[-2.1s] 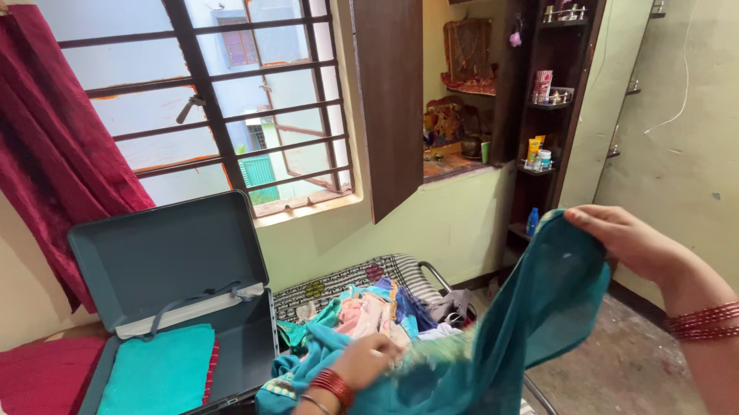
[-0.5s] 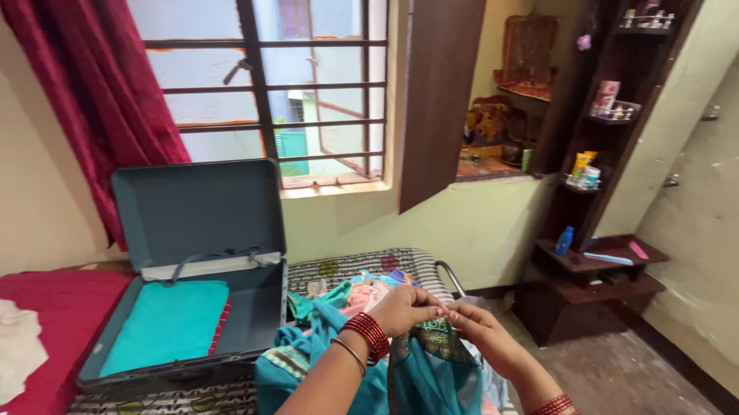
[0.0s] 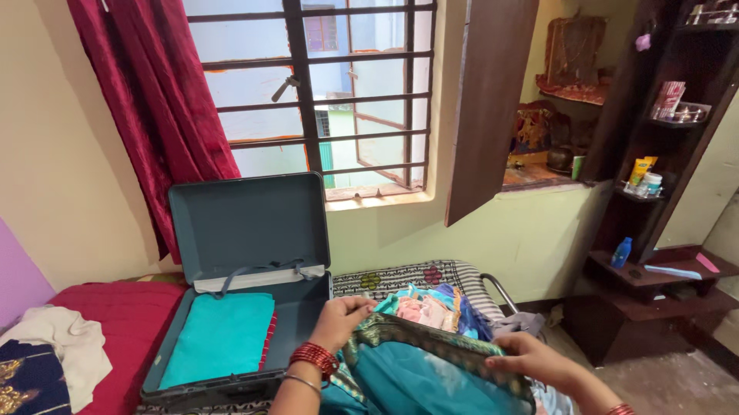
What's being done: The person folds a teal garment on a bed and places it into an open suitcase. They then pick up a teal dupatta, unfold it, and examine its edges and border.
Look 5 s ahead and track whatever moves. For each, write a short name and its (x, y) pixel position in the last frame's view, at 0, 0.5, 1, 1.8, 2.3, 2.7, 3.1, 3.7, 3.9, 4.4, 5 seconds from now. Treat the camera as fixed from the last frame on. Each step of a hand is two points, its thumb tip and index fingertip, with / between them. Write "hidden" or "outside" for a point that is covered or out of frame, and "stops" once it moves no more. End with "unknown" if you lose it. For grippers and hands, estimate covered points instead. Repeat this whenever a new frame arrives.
teal dupatta with gold border: (421, 375) (417, 366) (386, 360) outside outside outside (437, 387) outside outside outside outside
left hand: (372, 308)/(376, 307) (355, 323)/(358, 320) (458, 347)/(459, 339) (462, 378)/(458, 382) (296, 335)/(299, 335) (140, 326)/(153, 323) (191, 313)/(202, 311) (354, 332)/(355, 333) (406, 361)/(406, 362) outside (494, 412)/(493, 407)
right hand: (487, 365)/(490, 368) (496, 327)/(488, 328) (480, 359)/(485, 352) outside outside outside (733, 265)/(712, 269) outside outside outside outside

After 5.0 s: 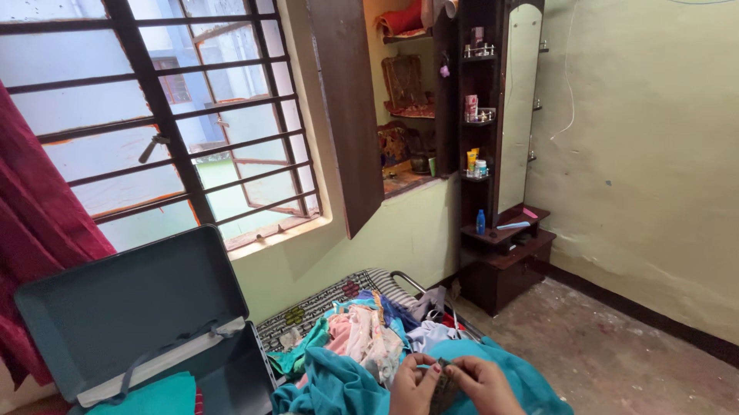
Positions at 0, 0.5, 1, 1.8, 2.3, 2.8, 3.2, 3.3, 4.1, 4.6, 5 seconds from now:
teal dupatta with gold border: (445, 386) (422, 391) (422, 393) (454, 401) outside (452, 414) (446, 412) (445, 409) (460, 408) stops
left hand: (437, 367)/(435, 364) outside/(419, 409) (398, 410)/(398, 411) (429, 373)/(430, 375) outside/(450, 406) outside/(433, 411) (415, 383)/(413, 386) (413, 379)/(410, 382) (406, 364)/(403, 364) (402, 362)/(398, 362) (403, 368)/(399, 369)
right hand: (449, 368)/(445, 369) (436, 338)/(430, 349) (477, 325)/(469, 330) (555, 345)/(543, 347) (566, 354)/(557, 356) (602, 348)/(594, 348) (599, 352)/(589, 353) (598, 351)/(588, 352) (585, 345)/(575, 344) (581, 348)/(572, 343) (575, 351)/(567, 340)

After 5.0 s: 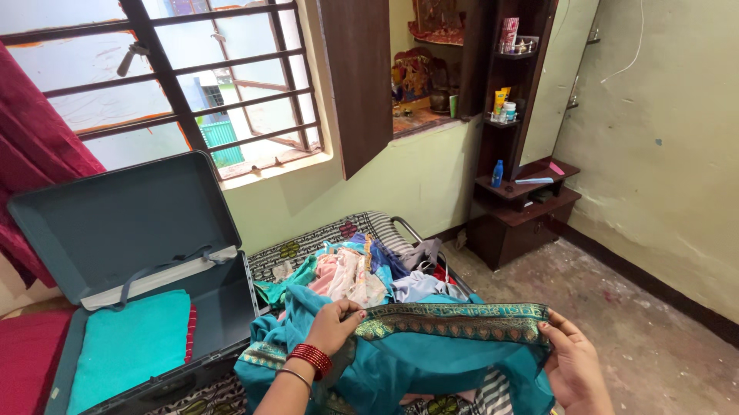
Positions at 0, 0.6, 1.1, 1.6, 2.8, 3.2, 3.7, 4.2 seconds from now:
teal dupatta with gold border: (410, 357) (398, 355) (352, 363) (466, 330) (441, 349) (436, 356) (439, 332) (465, 307)
left hand: (363, 315)/(360, 315) (369, 329)/(367, 324) (485, 331)/(486, 320) (454, 336)/(453, 336) (451, 284)/(462, 276) (449, 287)/(448, 274) (415, 313)/(416, 306) (392, 322)/(393, 326)
right hand: (544, 324)/(540, 312) (533, 316)/(526, 308) (498, 308)/(488, 302) (527, 202)/(519, 199) (480, 276)/(467, 272) (459, 286)/(463, 297) (475, 207)/(473, 224) (558, 121)/(547, 136)

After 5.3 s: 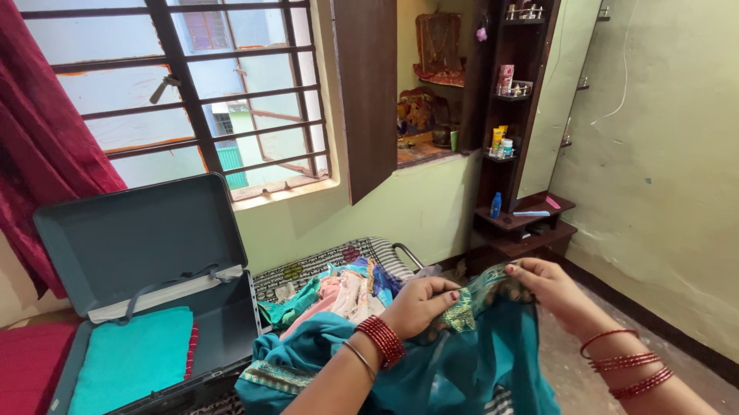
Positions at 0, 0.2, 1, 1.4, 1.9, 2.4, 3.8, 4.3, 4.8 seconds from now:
teal dupatta with gold border: (445, 357) (437, 370) (468, 387) (466, 375) (452, 334) (440, 301) (501, 284) (526, 274) (506, 258)
left hand: (452, 297)/(458, 300) (473, 299)/(480, 302) (502, 319)/(500, 313) (471, 327)/(470, 323) (417, 326)/(417, 321) (374, 325)/(374, 323) (391, 291)/(391, 282) (393, 323)/(392, 318) (364, 137)/(372, 134)
right hand: (510, 268)/(501, 277) (496, 285)/(490, 292) (517, 321)/(506, 325) (521, 296)/(508, 299) (502, 241)/(493, 245) (494, 185)/(487, 189) (627, 196)/(614, 193) (699, 133)/(684, 129) (712, 192)/(693, 187)

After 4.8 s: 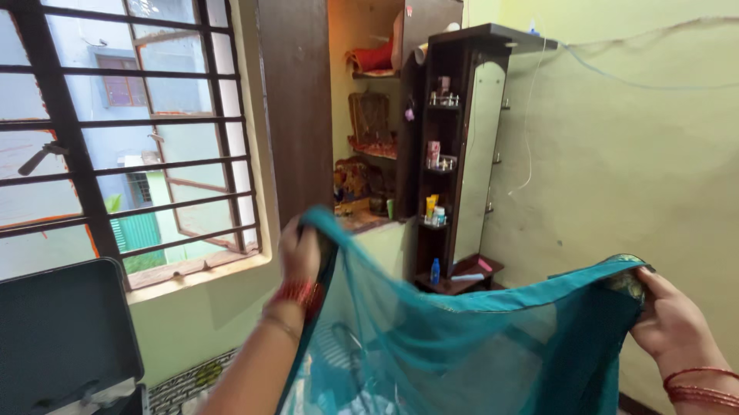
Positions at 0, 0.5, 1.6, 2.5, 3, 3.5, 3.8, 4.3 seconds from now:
teal dupatta with gold border: (473, 352) (495, 354) (430, 385) (439, 394) (435, 399) (448, 394) (459, 382) (460, 377)
left hand: (311, 220)/(319, 216) (371, 239)/(366, 221) (383, 377)/(386, 357) (407, 353)/(409, 351) (406, 350)/(410, 347) (394, 394)/(393, 396) outside (344, 374)/(349, 372)
right hand: (646, 268)/(629, 264) (665, 288)/(646, 288) (441, 310)/(439, 317) (465, 313)/(455, 319) (464, 314)/(456, 318) (476, 290)/(468, 293) (502, 258)/(493, 262) (541, 275)/(534, 276)

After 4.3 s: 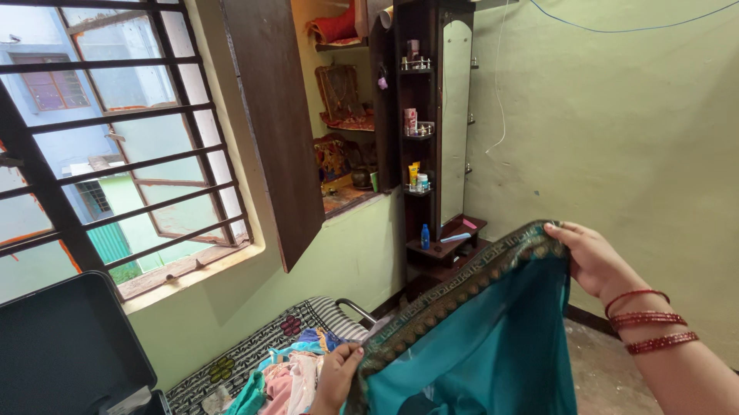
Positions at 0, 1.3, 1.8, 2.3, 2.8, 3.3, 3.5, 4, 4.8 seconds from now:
teal dupatta with gold border: (479, 334) (441, 382) (439, 382) (470, 356) (484, 351) (467, 371) (457, 377) (443, 371) (467, 360)
left hand: (361, 350)/(365, 348) (421, 311)/(427, 320) (417, 320)/(424, 317) (407, 372)/(408, 367) (397, 388)/(396, 388) (348, 361)/(346, 360) (335, 351)/(334, 346) (312, 329)/(311, 327) (335, 363)/(329, 351)
right hand: (549, 227)/(541, 229) (443, 330)/(427, 309) (448, 319)/(442, 317) (476, 256)/(468, 260) (521, 232)/(513, 234) (539, 270)/(532, 273) (537, 277)/(531, 278) (533, 280)/(524, 282) (549, 248)/(541, 250)

